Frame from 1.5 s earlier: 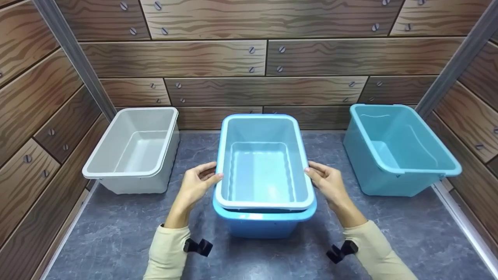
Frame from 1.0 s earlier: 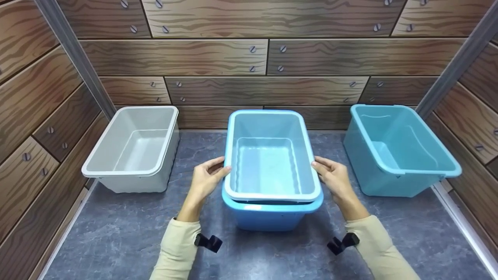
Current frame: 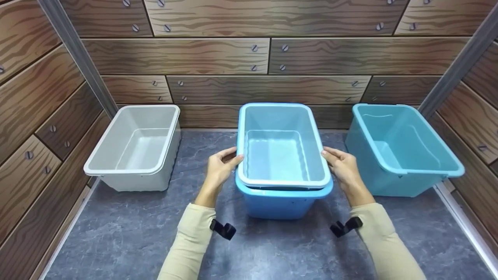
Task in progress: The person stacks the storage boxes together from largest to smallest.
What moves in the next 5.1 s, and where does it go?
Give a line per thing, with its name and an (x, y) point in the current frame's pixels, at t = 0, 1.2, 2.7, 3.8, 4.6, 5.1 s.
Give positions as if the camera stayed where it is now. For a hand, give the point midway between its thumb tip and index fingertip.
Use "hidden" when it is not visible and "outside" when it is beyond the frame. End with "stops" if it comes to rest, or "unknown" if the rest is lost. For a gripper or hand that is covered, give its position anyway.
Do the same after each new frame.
left hand: (247, 155) (246, 152) (193, 169) (164, 180) (143, 184) (132, 183)
right hand: (328, 153) (329, 150) (341, 155) (321, 159) (309, 161) (304, 161)

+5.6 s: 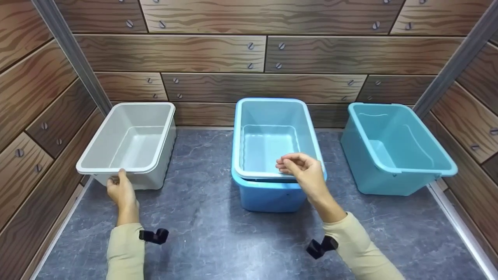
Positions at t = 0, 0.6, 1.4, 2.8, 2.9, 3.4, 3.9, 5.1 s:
light grey plastic box: (130, 145) (130, 145) (130, 145) (136, 147) (137, 148) (137, 148) (140, 149) (147, 151)
left hand: (133, 174) (131, 171) (133, 170) (131, 175) (128, 176) (132, 174) (136, 175) (120, 184)
right hand: (288, 163) (267, 172) (249, 187) (237, 207) (237, 207) (234, 208) stops

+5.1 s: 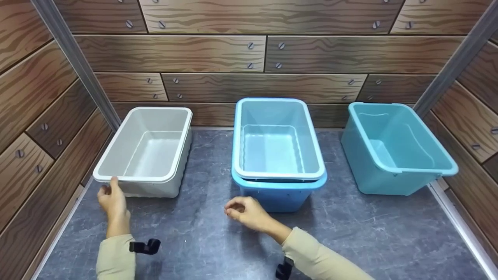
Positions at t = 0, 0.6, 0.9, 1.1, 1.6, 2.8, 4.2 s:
light grey plastic box: (147, 152) (147, 151) (147, 152) (148, 152) (152, 153) (158, 154) (162, 155)
left hand: (121, 184) (122, 179) (123, 179) (125, 179) (130, 181) (127, 180) (133, 182)
right hand: (234, 211) (232, 209) (232, 209) (230, 210) (227, 211) (225, 211) (221, 205)

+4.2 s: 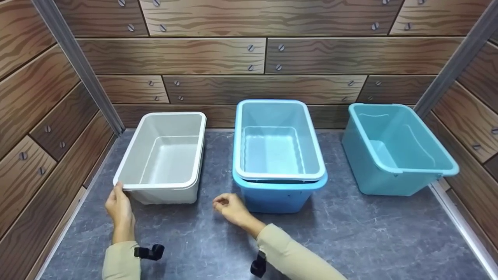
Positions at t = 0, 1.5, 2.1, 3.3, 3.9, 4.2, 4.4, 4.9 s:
light grey plastic box: (163, 157) (172, 160) (173, 159) (182, 163) stops
left hand: (135, 184) (138, 185) (141, 186) (151, 189) (148, 180) stops
right hand: (222, 206) (211, 189) (211, 189) (222, 193) (226, 184) stops

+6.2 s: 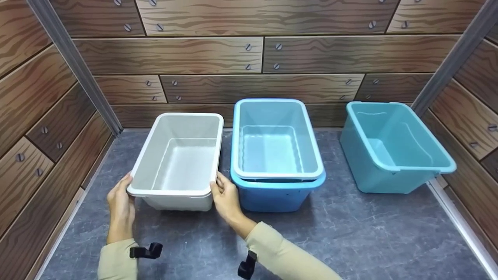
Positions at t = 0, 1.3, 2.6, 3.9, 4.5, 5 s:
light grey plastic box: (178, 160) (176, 157) (175, 153) (175, 148) (177, 145) (178, 143)
left hand: (144, 177) (140, 174) (137, 170) (135, 165) (136, 161) (137, 158)
right hand: (223, 179) (223, 175) (223, 170) (226, 166) (228, 163) (230, 160)

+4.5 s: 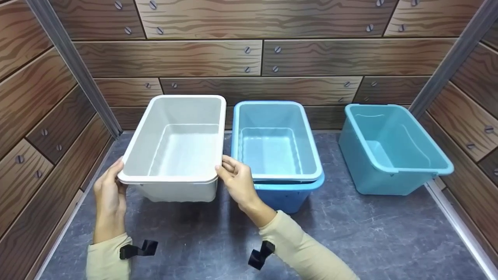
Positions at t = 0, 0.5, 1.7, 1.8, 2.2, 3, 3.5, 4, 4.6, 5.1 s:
light grey plastic box: (177, 147) (178, 145) (177, 141) (177, 140) (178, 138) (178, 136) (179, 133) (179, 132) (181, 130) (184, 127)
left hand: (136, 163) (137, 160) (135, 156) (135, 156) (135, 154) (135, 151) (134, 150) (135, 148) (136, 145) (138, 142)
right hand: (227, 164) (229, 162) (231, 157) (231, 156) (233, 154) (235, 151) (236, 149) (236, 147) (239, 144) (242, 142)

